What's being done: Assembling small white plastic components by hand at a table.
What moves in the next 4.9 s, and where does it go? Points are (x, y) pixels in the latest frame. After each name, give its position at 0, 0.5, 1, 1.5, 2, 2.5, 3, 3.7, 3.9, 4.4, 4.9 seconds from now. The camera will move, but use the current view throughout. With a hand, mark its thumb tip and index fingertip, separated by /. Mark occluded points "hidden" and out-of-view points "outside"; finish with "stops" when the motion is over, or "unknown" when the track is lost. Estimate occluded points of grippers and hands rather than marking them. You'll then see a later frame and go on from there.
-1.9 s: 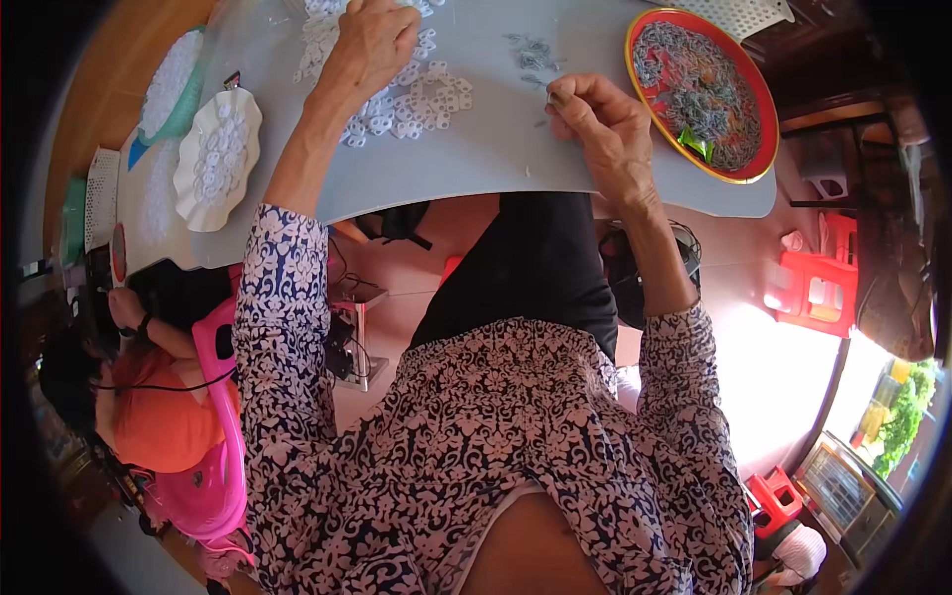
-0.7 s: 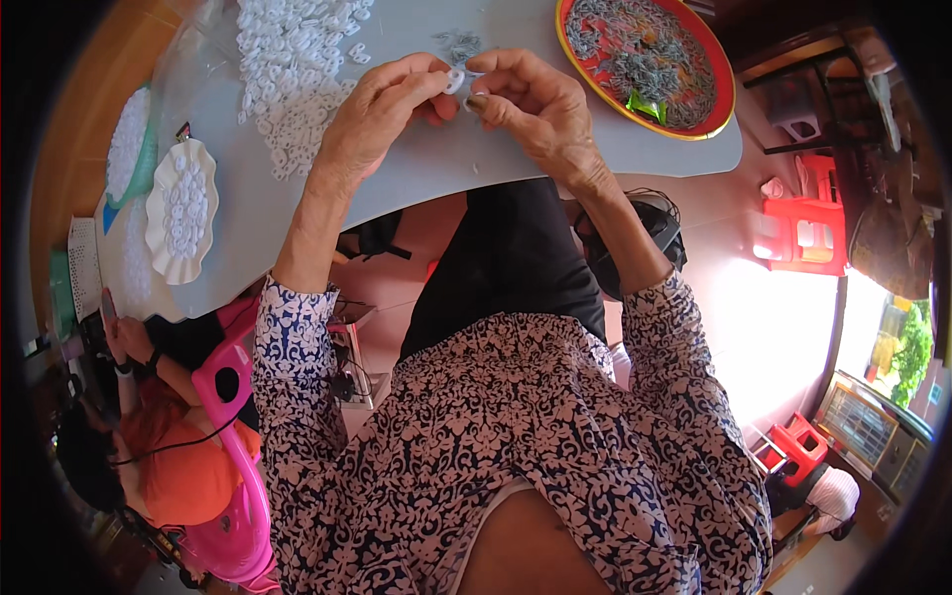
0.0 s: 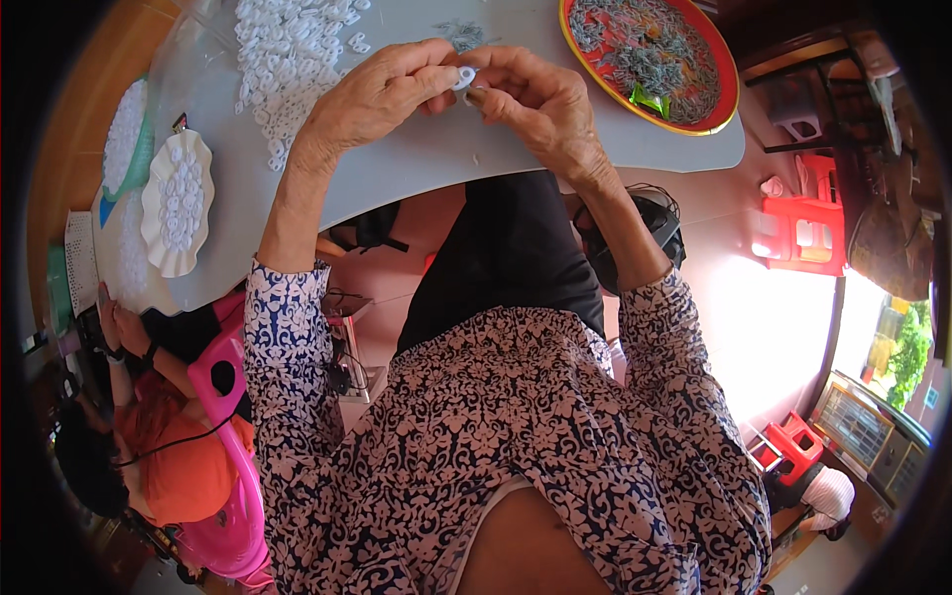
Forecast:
white plastic cap with hole: (464, 76) (477, 70) (481, 69) (475, 81) (475, 88) (475, 92) (482, 96) (477, 100) (481, 102) (479, 98) (480, 81)
left hand: (454, 71)/(432, 93) (473, 73)/(470, 91) (466, 68)/(463, 77) (460, 77)/(464, 86) (462, 82)/(463, 86) (459, 85)/(463, 99) (468, 87)/(473, 106) (462, 86)/(463, 105) (468, 91)/(466, 112) (466, 89)/(467, 114) (470, 86)/(465, 104)
right hand: (475, 91)/(463, 65) (487, 84)/(477, 56) (486, 82)/(480, 56) (471, 103)/(470, 71) (468, 107)/(473, 83) (468, 110)/(476, 88) (474, 110)/(485, 94) (471, 116)/(479, 94) (474, 116)/(484, 101) (473, 111)/(475, 96) (486, 88)/(480, 82)

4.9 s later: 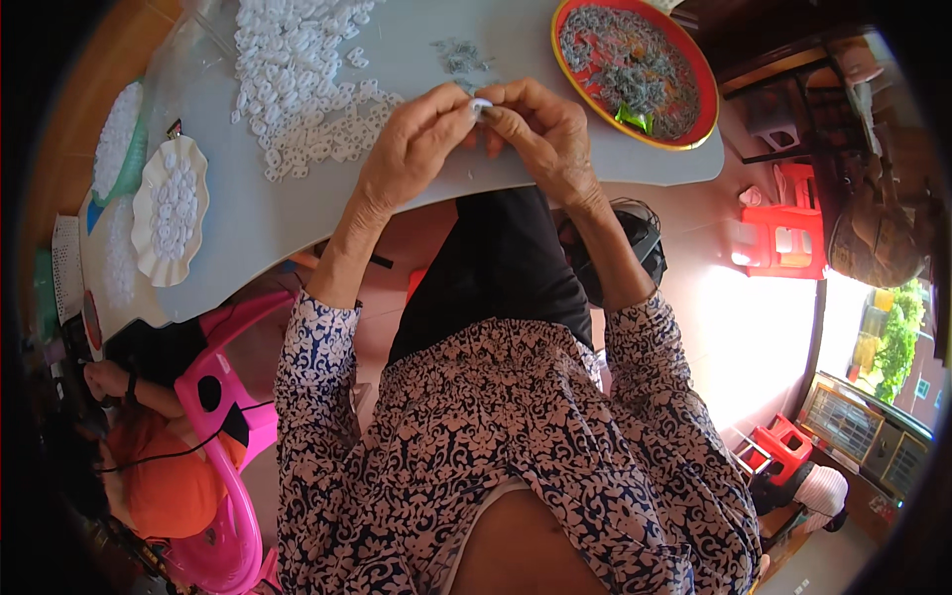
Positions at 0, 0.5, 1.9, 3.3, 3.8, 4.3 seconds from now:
small white plastic piece: (480, 107) outside hidden hidden hidden hidden
white plastic cap with hole: (480, 103) outside hidden hidden hidden hidden
small white plastic piece: hidden hidden (411, 69) (432, 118) (453, 128) (466, 126)
left hand: (472, 108)/(465, 125) (448, 112)/(451, 130) (397, 99)/(414, 103) (423, 116)/(435, 123) (444, 122)/(452, 130) (456, 123)/(461, 127)
right hand: (486, 110)/(479, 104) outside (416, 65)/(413, 73) (487, 114)/(489, 110) (478, 112)/(471, 119) (478, 109)/(472, 92)

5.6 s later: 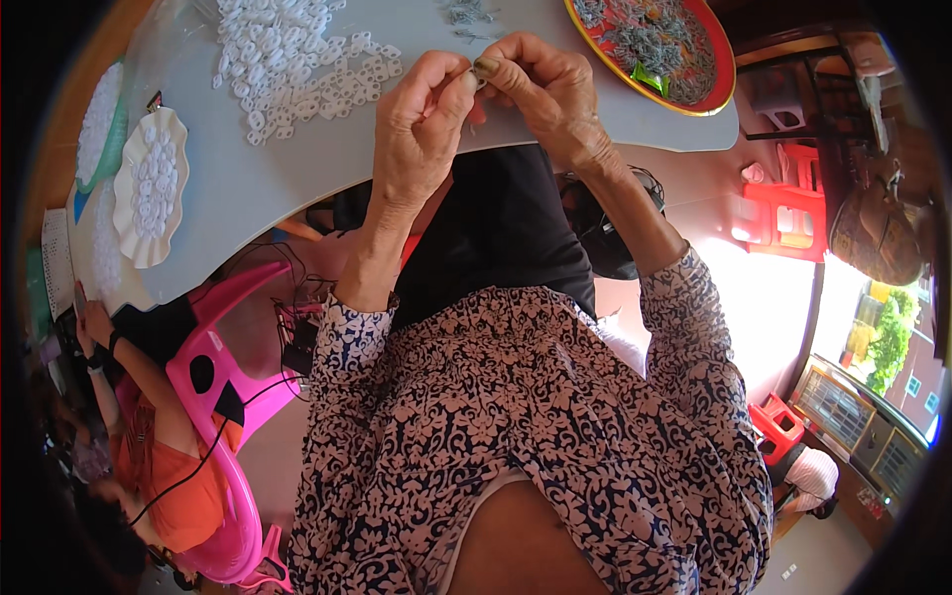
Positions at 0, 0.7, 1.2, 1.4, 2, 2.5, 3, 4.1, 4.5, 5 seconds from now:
small white plastic piece: (478, 77) (467, 76) (476, 70) (479, 73) (477, 74) (489, 55) (495, 58) (469, 78) (466, 76) (466, 87)
left hand: (472, 76)/(477, 77) (465, 77)/(472, 77) (370, 59)/(372, 47) (302, 46)/(310, 29) (329, 59)/(332, 46) (462, 70)/(459, 54) (477, 60)/(474, 73) (465, 54)/(457, 70) (466, 56)/(460, 78) (459, 66)/(454, 80)
right hand: (483, 61)/(480, 73) (476, 72)/(471, 76) (482, 70)/(477, 69) (483, 70)/(478, 71) (487, 72)/(478, 71) (506, 50)/(488, 47) (510, 53)/(492, 50) (481, 76)/(480, 41) (483, 74)/(479, 44) (480, 87)/(476, 57)

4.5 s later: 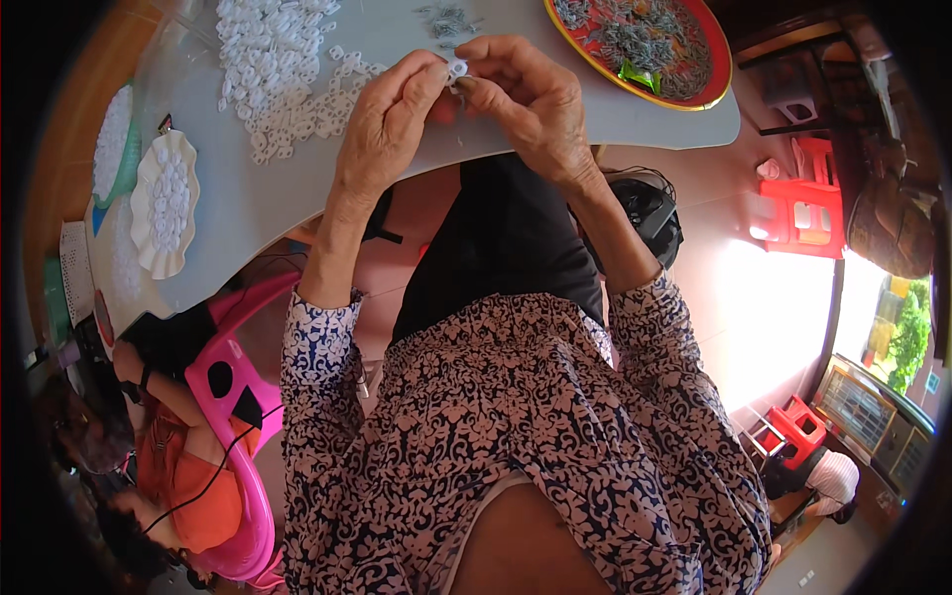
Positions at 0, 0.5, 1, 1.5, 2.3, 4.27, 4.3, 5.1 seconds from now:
left hand: (449, 67)/(449, 88) (444, 77)/(444, 91) (441, 75)/(444, 89) (447, 76)/(447, 90) (443, 73)/(446, 97) (465, 106)/(463, 120) stops
right hand: (469, 83)/(464, 54) (467, 96)/(462, 67) (452, 106)/(453, 67) (453, 106)/(466, 84) (448, 101)/(459, 86) (354, 44)/(345, 38) (356, 42)/(348, 35) (374, 43)/(367, 40)

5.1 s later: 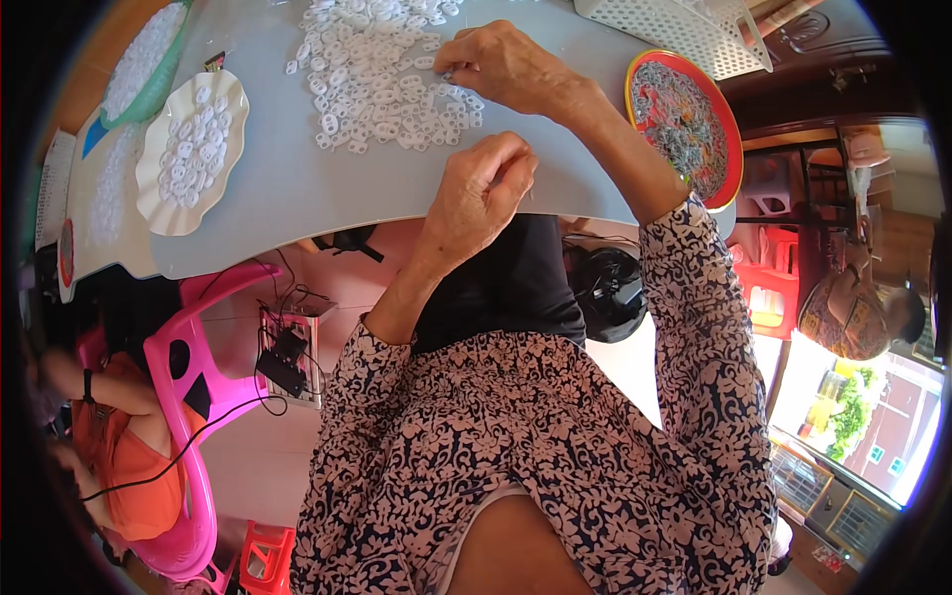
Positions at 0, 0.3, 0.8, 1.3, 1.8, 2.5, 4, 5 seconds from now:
small white plastic piece: hidden hidden (452, 73) (456, 78) (498, 118) (498, 137) (501, 147) (514, 153)
left hand: (529, 164)/(520, 172) (527, 163)/(519, 169) (524, 158)/(515, 166) (519, 154)/(512, 162) (502, 126)/(502, 119) (493, 139)/(495, 137) (497, 146)/(497, 148) (514, 152)/(507, 158)
right hand: (454, 70)/(447, 64) (459, 68)/(453, 68) (456, 76)/(455, 71) (467, 80)/(460, 69) (519, 117)/(505, 117) (551, 94)/(548, 89) (545, 108)/(537, 95) (525, 145)/(521, 121)

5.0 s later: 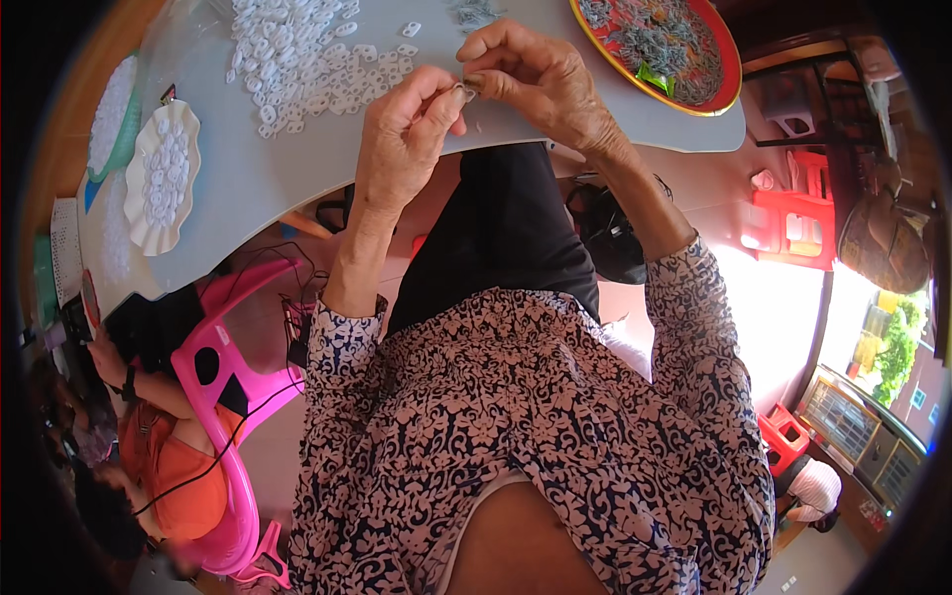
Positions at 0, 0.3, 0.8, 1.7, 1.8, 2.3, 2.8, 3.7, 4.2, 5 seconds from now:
small white plastic piece: (466, 92) (467, 90) (469, 86) (459, 79) (470, 69) (471, 68) (468, 71) (476, 61) (473, 60) (471, 68)
left hand: (464, 91)/(461, 100) (464, 91)/(461, 98) (464, 89)/(464, 94) (455, 86)/(453, 91) (406, 63)/(401, 59) (336, 34)/(342, 22) (361, 24)/(364, 15) (454, 30)/(454, 47) (468, 47)/(458, 64) (457, 43)/(457, 67)
right hand: (475, 80)/(464, 55) (473, 81)/(467, 81) (472, 70)/(470, 78) (466, 73)/(466, 78) (473, 65)/(469, 70) (480, 66)/(471, 65) (472, 68)/(468, 69) (484, 56)/(483, 38) (485, 59)/(477, 31) (468, 81)/(466, 44)

